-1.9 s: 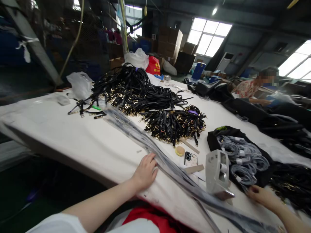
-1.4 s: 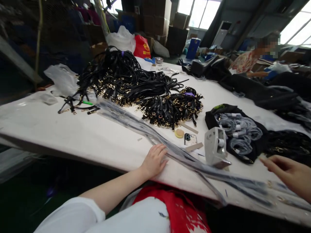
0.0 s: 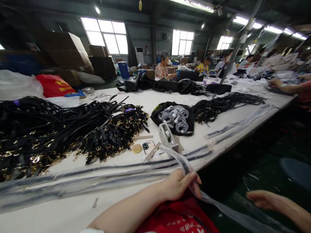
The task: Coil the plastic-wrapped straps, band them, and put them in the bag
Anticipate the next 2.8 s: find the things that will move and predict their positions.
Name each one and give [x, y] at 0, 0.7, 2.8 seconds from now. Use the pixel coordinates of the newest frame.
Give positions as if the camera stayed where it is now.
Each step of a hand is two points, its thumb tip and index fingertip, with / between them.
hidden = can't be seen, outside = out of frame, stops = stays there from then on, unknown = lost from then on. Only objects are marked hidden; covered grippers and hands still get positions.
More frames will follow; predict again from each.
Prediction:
plastic-wrapped black strap: [193, 181] [187, 187] [217, 180]
left hand: [196, 173]/[202, 188] [168, 158]/[181, 175] [189, 163]/[188, 165]
right hand: [251, 190]/[236, 189] [197, 193]/[199, 203] [229, 196]/[219, 217]

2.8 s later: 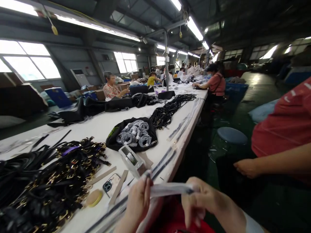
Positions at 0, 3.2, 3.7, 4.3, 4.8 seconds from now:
plastic-wrapped black strap: [169, 189] hidden hidden [156, 208] [159, 206]

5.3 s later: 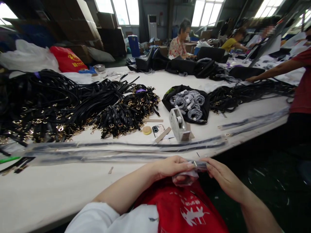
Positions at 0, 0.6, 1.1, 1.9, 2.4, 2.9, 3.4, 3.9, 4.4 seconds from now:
plastic-wrapped black strap: [190, 172] [188, 173] [189, 174] [191, 159] [194, 155] [192, 160] [197, 155] [196, 167] [190, 176]
left hand: [195, 166]/[195, 180] [193, 161]/[190, 181] [197, 171]/[186, 179] [186, 149]/[190, 161] [184, 142]/[193, 148] [193, 161]/[191, 159] [192, 152]/[193, 152] [202, 160]/[199, 162] [199, 163]/[190, 166]
right hand: [205, 166]/[196, 164] [198, 164]/[196, 181] [198, 162]/[206, 181] [191, 170]/[180, 166] [200, 159]/[191, 152] [192, 166]/[195, 167] [199, 157]/[193, 152] [196, 170]/[193, 174] [197, 174]/[193, 173]

